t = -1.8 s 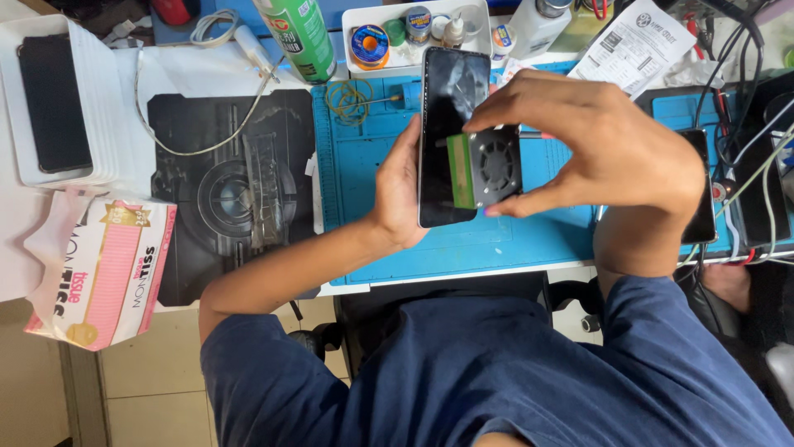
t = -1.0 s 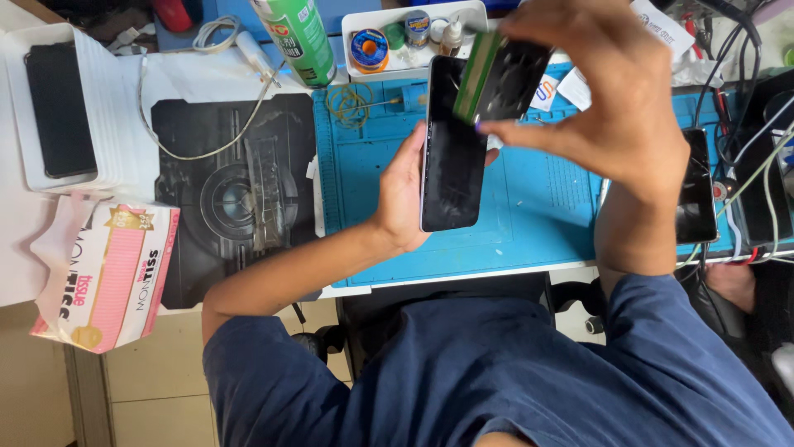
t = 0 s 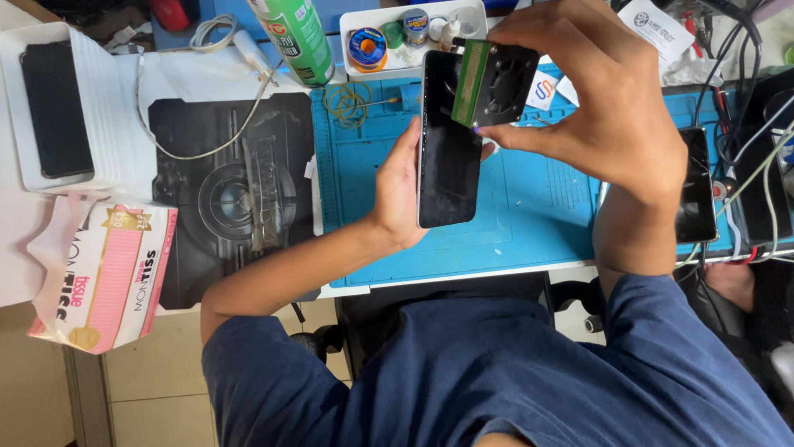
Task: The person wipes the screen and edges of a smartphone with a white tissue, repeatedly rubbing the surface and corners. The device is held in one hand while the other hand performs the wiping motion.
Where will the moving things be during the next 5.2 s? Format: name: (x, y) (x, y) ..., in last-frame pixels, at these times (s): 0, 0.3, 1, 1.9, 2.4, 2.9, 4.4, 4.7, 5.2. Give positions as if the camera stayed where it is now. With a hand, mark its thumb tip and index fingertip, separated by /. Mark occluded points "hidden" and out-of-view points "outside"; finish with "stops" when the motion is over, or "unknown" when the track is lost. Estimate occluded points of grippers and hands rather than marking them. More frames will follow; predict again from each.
black smartphone: (452, 140) (447, 139) (427, 134) (433, 152) (439, 149) (409, 139) (430, 142) (456, 154) (406, 133)
small black and green fan unit with blue LED: (495, 83) (470, 173) (443, 127) (460, 128) (505, 83) (451, 164) (454, 167) (518, 81) (477, 149)
left hand: (411, 127)/(458, 129) (406, 120)/(444, 117) (395, 120)/(424, 110) (402, 133)/(436, 121) (400, 131)/(450, 118) (375, 128)/(414, 93) (394, 130)/(437, 112) (423, 143)/(470, 127) (368, 122)/(406, 80)
right hand: (482, 132)/(500, 33) (488, 214)/(459, 131) (440, 170)/(431, 92) (457, 168)/(460, 90) (483, 120)/(513, 53) (458, 205)/(449, 132) (458, 205)/(463, 99) (509, 121)/(566, 36) (477, 187)/(483, 80)

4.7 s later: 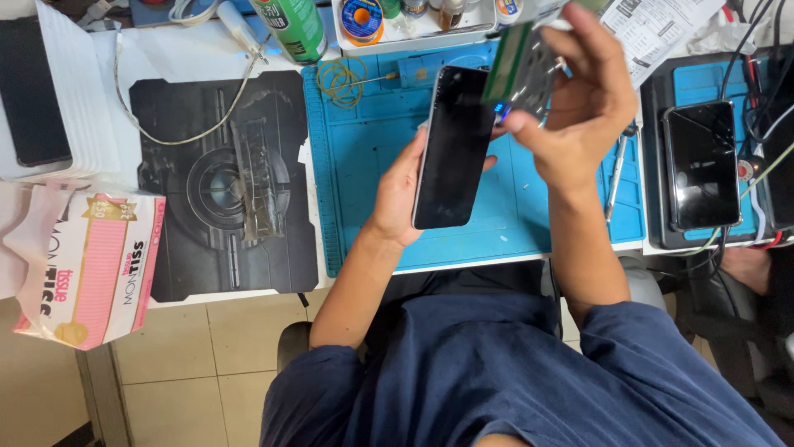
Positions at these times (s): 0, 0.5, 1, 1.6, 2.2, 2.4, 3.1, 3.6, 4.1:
black smartphone: (453, 148) (398, 126) (457, 153) (416, 131) (423, 135) (419, 133) (411, 131) (445, 149) (445, 147)
small black and green fan unit with blue LED: (521, 71) (475, 147) (518, 70) (448, 172) (455, 168) (440, 172) (484, 106) (465, 120) (484, 104)
left hand: (417, 136)/(468, 117) (356, 115)/(397, 67) (427, 141)/(475, 128) (375, 121)/(423, 88) (384, 124)/(434, 98) (381, 126)/(432, 99) (366, 112)/(411, 89) (417, 131)/(456, 135) (416, 127)/(458, 119)
right hand: (511, 117)/(577, 17) (474, 188)/(483, 69) (501, 116)/(573, 11) (454, 211)/(456, 98) (455, 207)/(458, 102) (445, 212)/(449, 112) (463, 147)/(517, 35) (454, 167)/(502, 45) (468, 147)/(528, 32)

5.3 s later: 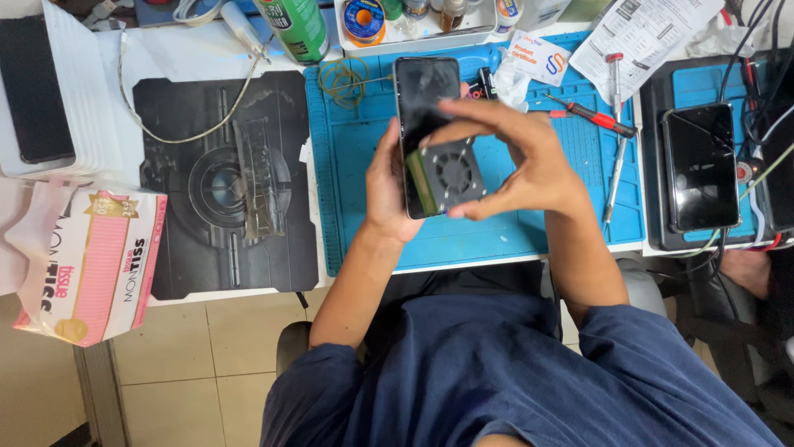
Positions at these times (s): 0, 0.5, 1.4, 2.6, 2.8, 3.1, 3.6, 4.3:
black smartphone: (432, 135) (444, 145) (432, 167) (475, 171) (458, 135) (422, 124) (393, 132) (400, 132)
small black and green fan unit with blue LED: (445, 175) (474, 122) (494, 158) (501, 156) stops
left hand: (392, 121)/(434, 105) (412, 126)/(456, 120) (384, 157)/(455, 110) (415, 121)/(493, 132) (394, 128)/(444, 71) (362, 174)/(432, 123) (362, 213)/(443, 155) (374, 201)/(437, 141)
right hand: (455, 220)/(446, 104) (460, 167)/(506, 51) (483, 181)/(486, 120) (490, 168)/(464, 59) (500, 187)/(552, 99) (477, 243)/(505, 225) (474, 225)/(480, 231) (490, 247)/(501, 214)

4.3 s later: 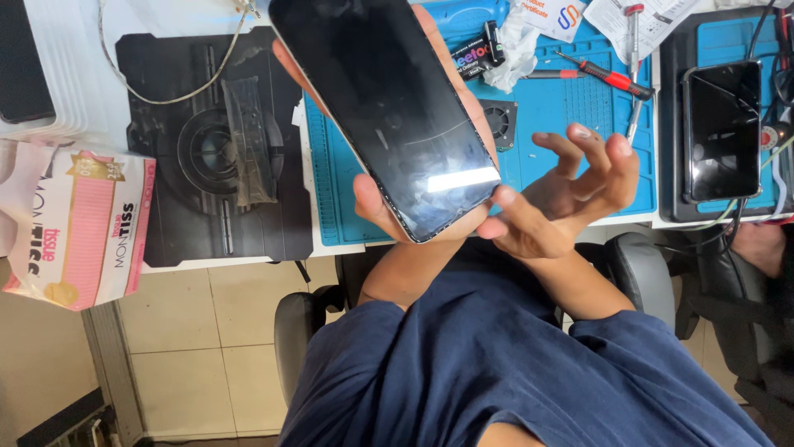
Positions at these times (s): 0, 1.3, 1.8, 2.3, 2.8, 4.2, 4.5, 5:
black smartphone: (385, 99) (393, 97) (444, 78) (496, 79) (506, 81) (477, 92) stops
left hand: (357, 177)/(427, 109) (350, 171)/(407, 100) (362, 124)/(443, 49) (408, 83)/(499, 41) (415, 85)/(489, 61) (360, 72)/(474, 43) (361, 67)/(478, 44) (366, 77)/(473, 61)
right hand: (480, 227)/(493, 192) (458, 234)/(472, 206) (474, 235)/(509, 196) (472, 267)/(483, 209) (477, 257)/(484, 186) (480, 210)/(487, 142) (505, 196)/(518, 120) (557, 177)/(553, 102)

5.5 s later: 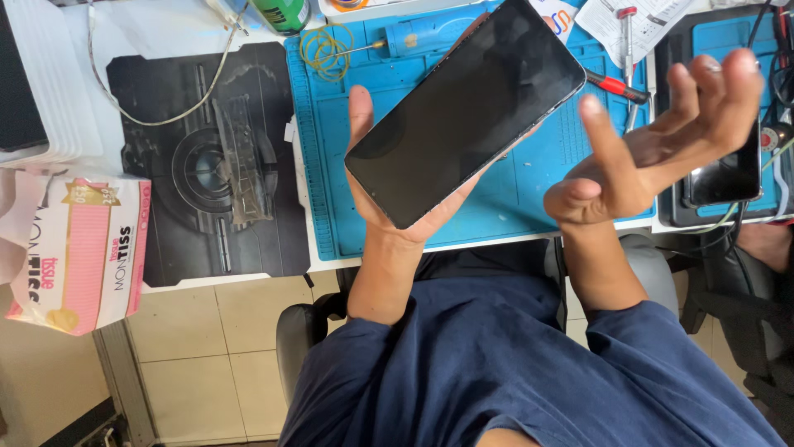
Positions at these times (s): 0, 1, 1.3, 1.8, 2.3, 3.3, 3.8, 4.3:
black smartphone: (465, 113) (449, 127) (453, 130) (462, 167) (388, 130) (418, 96) stops
left hand: (356, 95)/(456, 75) (348, 104)/(444, 84) (349, 105)/(450, 82) (367, 97)/(446, 140) (279, 186)/(339, 5) (310, 77)/outside (308, 83)/outside (312, 89)/outside
right hand: (586, 184)/(579, 105) (513, 225)/(511, 152) (537, 201)/(538, 119) (533, 236)/(620, 21) (452, 238)/(566, 108) (471, 245)/(476, 187) (466, 274)/(465, 198) (508, 246)/(507, 155)

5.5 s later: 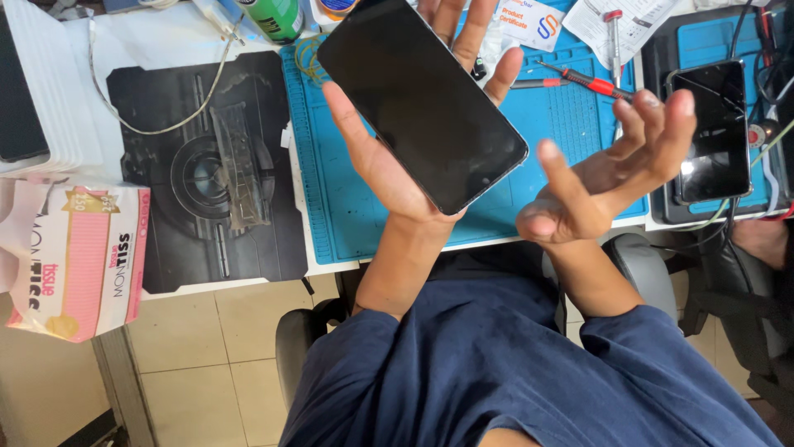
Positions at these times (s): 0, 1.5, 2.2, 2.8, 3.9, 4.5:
black smartphone: (422, 102) (505, 82) (500, 87) (496, 87) (491, 107) (483, 110)
left hand: (318, 77)/outside (404, 69)/(483, 29) (403, 103)/(456, 91) (399, 100)/(466, 69) (394, 118)/(454, 93) (371, 119)/(481, 22)
right hand: (544, 239)/(532, 151) (482, 240)/(483, 174) (474, 255)/(473, 189) (510, 209)/(516, 131) (563, 197)/(577, 106) (567, 193)/(584, 98)

